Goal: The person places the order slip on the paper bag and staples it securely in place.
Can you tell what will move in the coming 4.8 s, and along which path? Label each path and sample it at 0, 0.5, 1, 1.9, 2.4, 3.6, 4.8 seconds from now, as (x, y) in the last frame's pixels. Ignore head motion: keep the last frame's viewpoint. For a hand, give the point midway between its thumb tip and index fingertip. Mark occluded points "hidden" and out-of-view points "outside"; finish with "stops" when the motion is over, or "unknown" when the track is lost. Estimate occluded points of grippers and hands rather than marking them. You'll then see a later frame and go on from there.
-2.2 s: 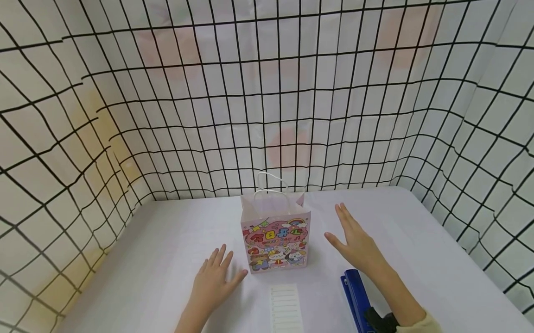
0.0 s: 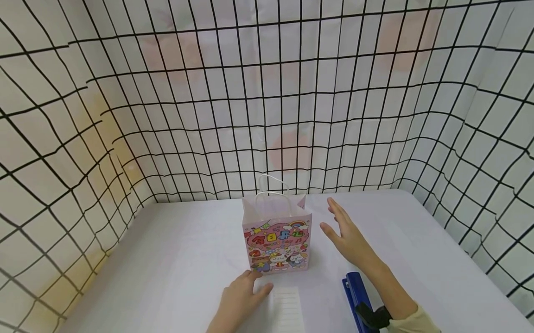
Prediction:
left hand: (270, 280) (278, 285) (283, 290) (276, 298) (276, 299) (276, 297) (277, 294)
right hand: (327, 211) (323, 210) (316, 210) (309, 209) (305, 208) stops

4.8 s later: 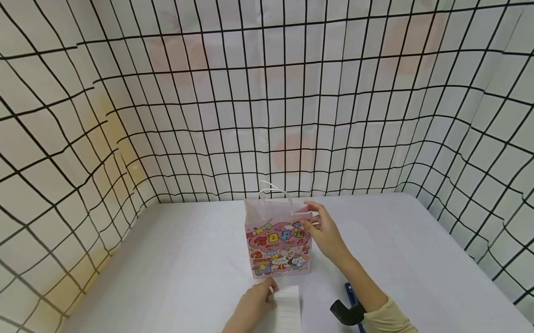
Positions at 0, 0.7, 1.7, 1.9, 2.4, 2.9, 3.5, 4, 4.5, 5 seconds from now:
white lined order slip: (286, 311) (287, 303) (281, 270) (282, 266) (281, 259) (282, 247) (280, 242) (277, 240) stops
left hand: (279, 296) (280, 283) (272, 253) (272, 251) (272, 243) (272, 233) (269, 225) (269, 220) (262, 214) (263, 217)
right hand: (306, 211) (303, 212) (301, 214) (301, 214) (298, 214) (295, 214) stops

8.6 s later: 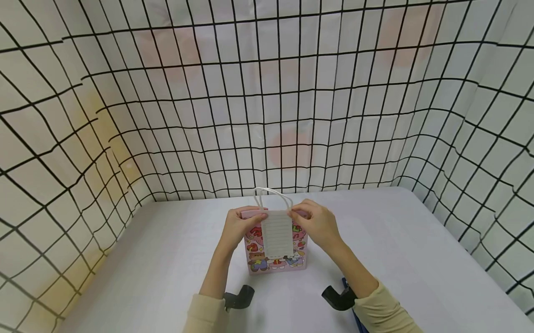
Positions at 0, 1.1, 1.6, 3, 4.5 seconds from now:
right hand: (292, 213) (294, 213) (294, 215) (309, 209) (350, 266)

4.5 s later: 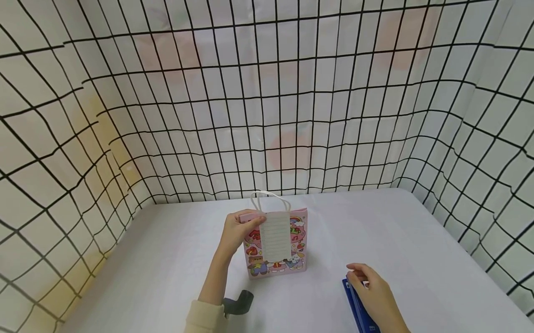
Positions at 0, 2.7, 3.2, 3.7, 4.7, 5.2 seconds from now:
blue stapler: (359, 306) hidden hidden hidden (350, 275) (337, 263)

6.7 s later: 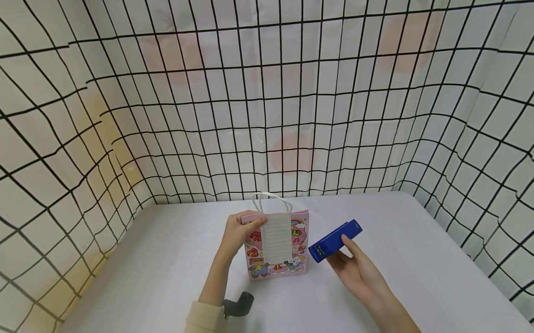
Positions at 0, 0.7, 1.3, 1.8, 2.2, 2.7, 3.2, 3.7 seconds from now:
blue stapler: (335, 240) (332, 228) (336, 214) (337, 203) (334, 192) (322, 182) (312, 176) (298, 176)
right hand: (345, 233) (342, 221) (340, 208) (340, 197) (333, 188) (322, 181) (313, 177) (299, 178)

